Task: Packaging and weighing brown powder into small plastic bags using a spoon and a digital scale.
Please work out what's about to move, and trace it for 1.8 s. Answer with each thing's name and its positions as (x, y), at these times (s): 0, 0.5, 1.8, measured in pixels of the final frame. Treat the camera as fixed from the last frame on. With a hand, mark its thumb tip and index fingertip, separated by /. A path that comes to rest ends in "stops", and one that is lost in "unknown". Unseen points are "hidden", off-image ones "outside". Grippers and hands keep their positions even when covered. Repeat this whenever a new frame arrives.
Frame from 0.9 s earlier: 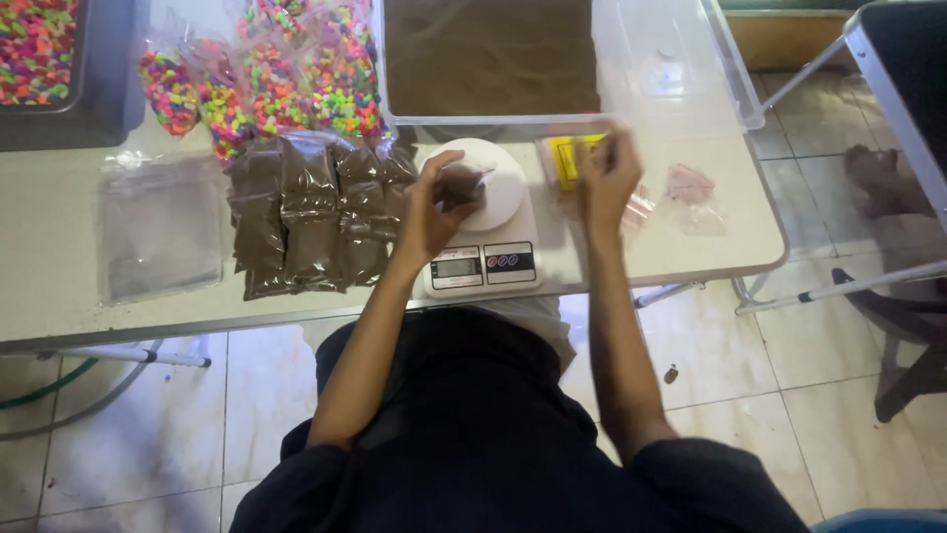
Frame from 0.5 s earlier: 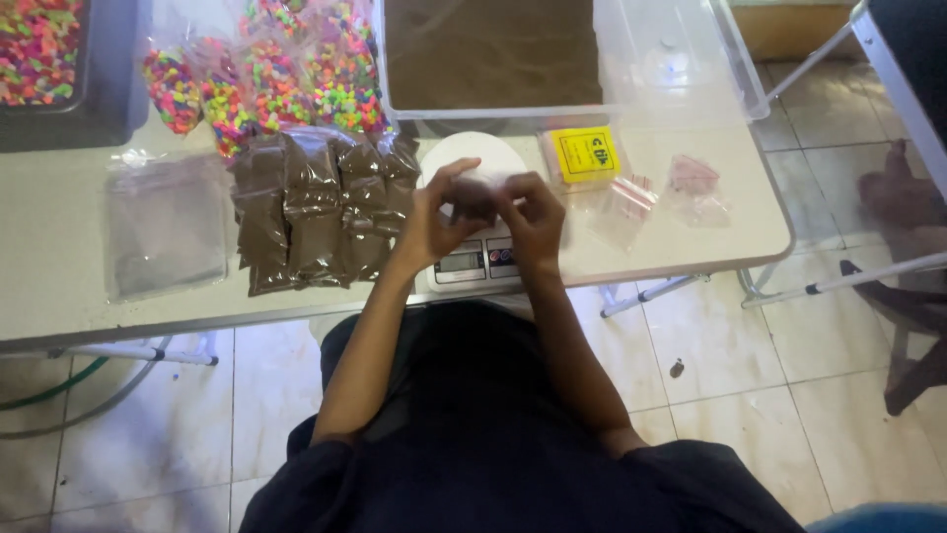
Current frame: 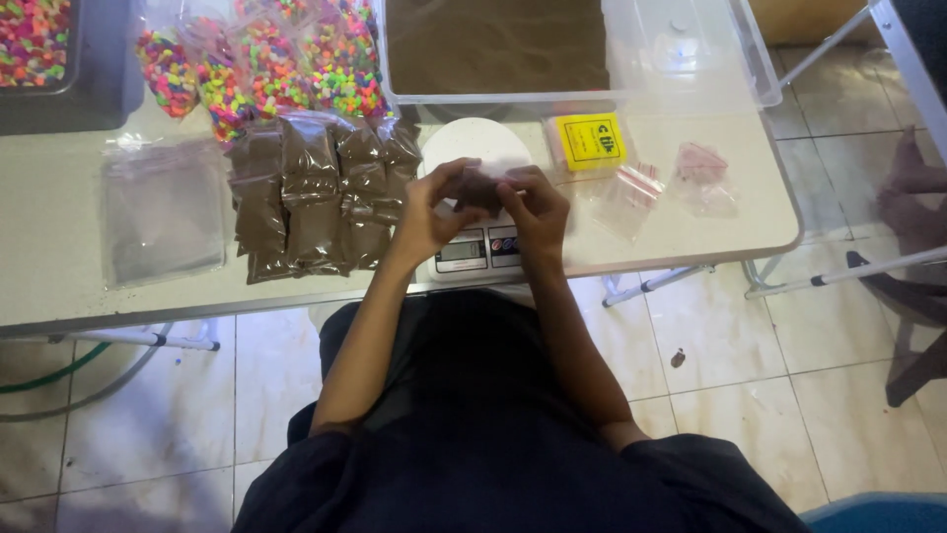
left hand: (490, 215)/(479, 160) (481, 207)/(463, 158) (473, 194)/(458, 161)
right hand: (502, 183)/(504, 183) (486, 193)/(491, 178) (510, 152)/(506, 141)

